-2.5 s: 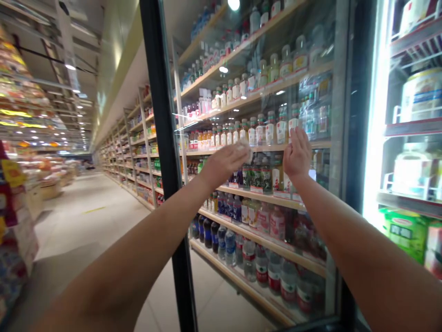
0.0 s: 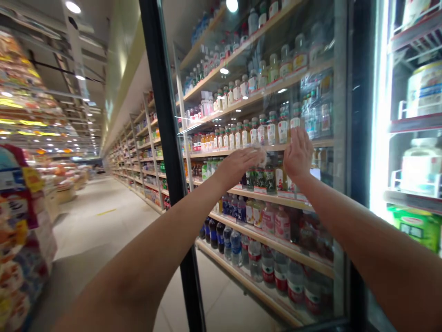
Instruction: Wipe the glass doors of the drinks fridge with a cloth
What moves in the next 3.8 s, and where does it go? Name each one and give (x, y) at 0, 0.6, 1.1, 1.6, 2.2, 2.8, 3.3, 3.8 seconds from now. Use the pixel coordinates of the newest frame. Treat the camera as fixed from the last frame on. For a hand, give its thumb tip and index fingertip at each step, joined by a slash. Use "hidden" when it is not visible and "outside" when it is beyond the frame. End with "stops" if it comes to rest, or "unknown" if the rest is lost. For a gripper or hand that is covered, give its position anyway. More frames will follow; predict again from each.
crumpled white cloth: (258, 154) (241, 160) (266, 129) (288, 114) (298, 129) (314, 143) hidden hidden
left hand: (248, 165)/(267, 157) (225, 165)/(230, 143) (223, 163)/(220, 141) stops
right hand: (292, 146)/(292, 128) (252, 168)/(236, 165) (276, 135)/(264, 128) (290, 118)/(282, 118) (302, 129)/(292, 128) (318, 139)/(312, 139) unknown

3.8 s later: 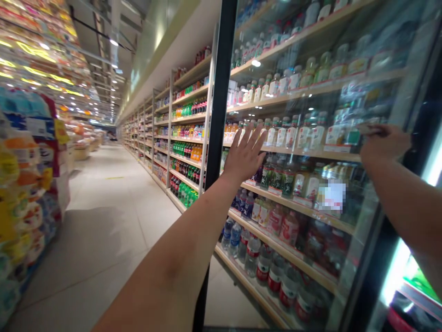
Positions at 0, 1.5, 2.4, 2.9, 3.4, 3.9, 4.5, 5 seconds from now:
crumpled white cloth: hidden (325, 114) (312, 125) (337, 139) (344, 139) (353, 148) (353, 144) (354, 142)

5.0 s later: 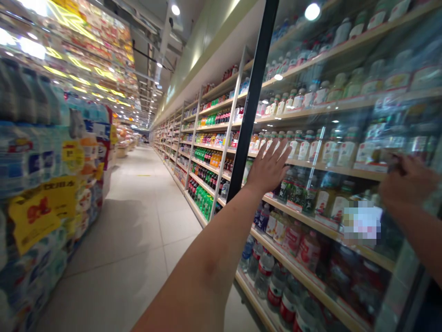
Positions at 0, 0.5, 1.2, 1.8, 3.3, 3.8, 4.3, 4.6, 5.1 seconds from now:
crumpled white cloth: (392, 160) (348, 153) (337, 128) (287, 134) (381, 159) (393, 165) (405, 171) (394, 170) (350, 168)
right hand: (389, 169)/(390, 156) (360, 158)/(354, 146) (342, 135)/(335, 124) (292, 139)/(281, 129) (390, 164)/(375, 154) unknown

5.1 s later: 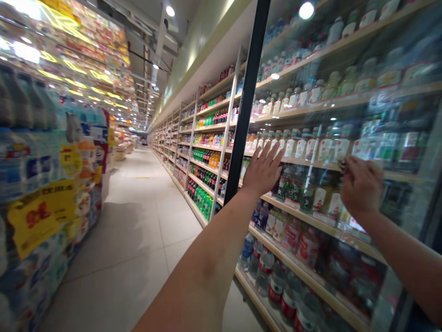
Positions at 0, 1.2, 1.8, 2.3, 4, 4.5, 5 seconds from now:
crumpled white cloth: (344, 165) (282, 160) (287, 140) (293, 168) (394, 145) (316, 138) (287, 162)
right hand: (349, 170)/(345, 159) (285, 165)/(275, 154) (291, 151)/(281, 138) (299, 172)/(287, 162) (384, 149)/(387, 145) (323, 145)/(318, 137) (296, 164)/(287, 154)

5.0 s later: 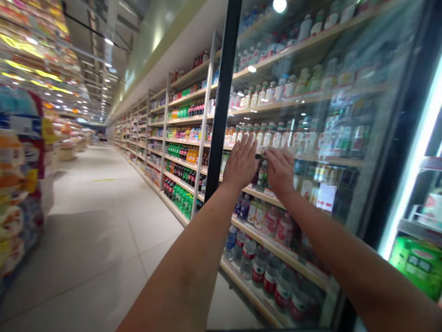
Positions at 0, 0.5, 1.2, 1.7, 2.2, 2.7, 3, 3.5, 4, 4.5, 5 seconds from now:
crumpled white cloth: (266, 155) (278, 165) (285, 196) (326, 187) (366, 203) (352, 181) (342, 168) (292, 184) (298, 142) (295, 122) (283, 174)
right hand: (274, 157)/(266, 148) (272, 175)/(261, 170) (290, 202)/(281, 195) (328, 194)/(322, 187) (361, 202)/(365, 199) unknown

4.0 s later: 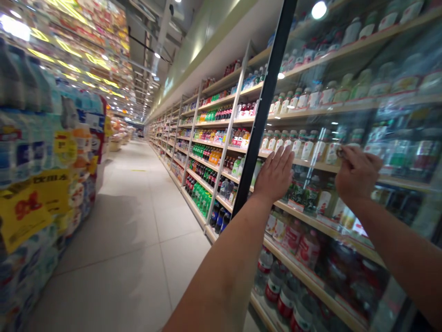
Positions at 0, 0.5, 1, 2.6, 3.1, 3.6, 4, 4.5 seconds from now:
crumpled white cloth: (343, 152) (341, 130) (321, 186) (320, 166) (322, 158) (324, 151) (320, 131) (322, 121)
left hand: (292, 173)/(293, 152) (292, 172)/(293, 152) (292, 169)/(294, 149) (302, 167)/(323, 169) unknown
right hand: (345, 159)/(338, 149) (346, 136)/(334, 129) (312, 195)/(301, 182) (347, 220)/(357, 204) (346, 221)/(359, 206) (345, 221)/(356, 205) (347, 204)/(350, 188) (350, 178)/(364, 157)

